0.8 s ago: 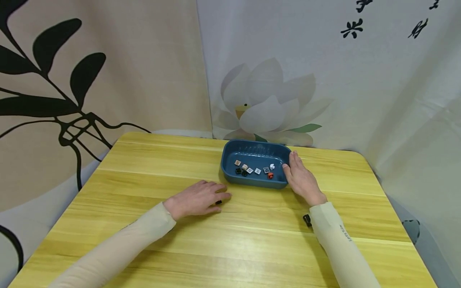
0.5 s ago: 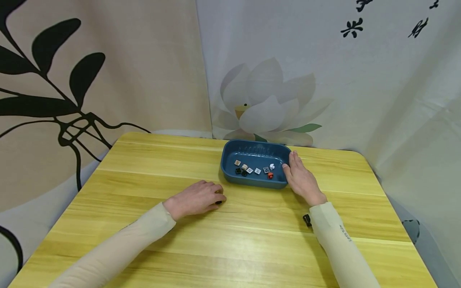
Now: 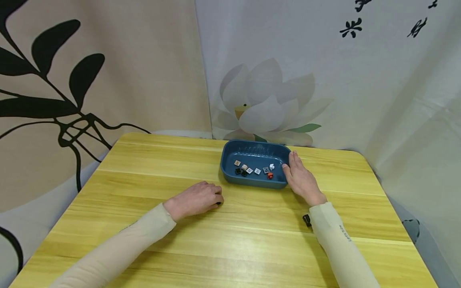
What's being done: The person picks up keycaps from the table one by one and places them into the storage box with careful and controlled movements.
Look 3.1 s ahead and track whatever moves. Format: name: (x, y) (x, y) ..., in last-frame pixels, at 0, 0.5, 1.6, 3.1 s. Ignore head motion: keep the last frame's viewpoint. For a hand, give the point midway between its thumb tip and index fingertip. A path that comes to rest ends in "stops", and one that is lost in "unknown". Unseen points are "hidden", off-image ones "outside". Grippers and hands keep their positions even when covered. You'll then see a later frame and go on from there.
left hand: (214, 204) (214, 203) (242, 182) (253, 162)

